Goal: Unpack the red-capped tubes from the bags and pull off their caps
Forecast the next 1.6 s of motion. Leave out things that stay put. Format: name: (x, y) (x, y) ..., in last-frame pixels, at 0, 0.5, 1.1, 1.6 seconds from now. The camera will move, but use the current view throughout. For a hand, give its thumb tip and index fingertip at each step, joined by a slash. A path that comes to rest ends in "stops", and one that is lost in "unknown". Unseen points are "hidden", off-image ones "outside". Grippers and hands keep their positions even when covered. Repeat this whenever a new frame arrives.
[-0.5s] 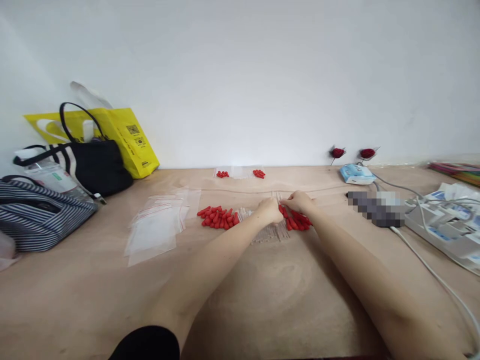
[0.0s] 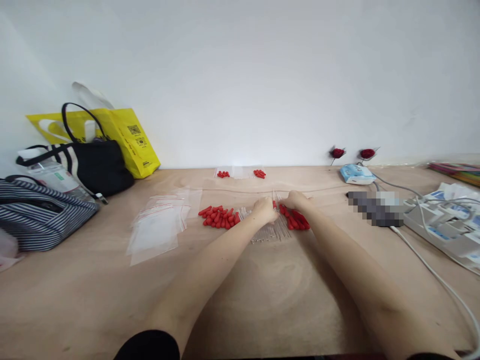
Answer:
clear tube with red cap: hidden (286, 215) (261, 253) (260, 258)
left hand: (277, 216)/(274, 209) (242, 239)/(246, 234) (251, 253)/(250, 255) (248, 256)/(244, 261)
right hand: (281, 205)/(286, 208) (282, 209)/(284, 214) (265, 256)/(265, 252) (267, 261)/(272, 261)

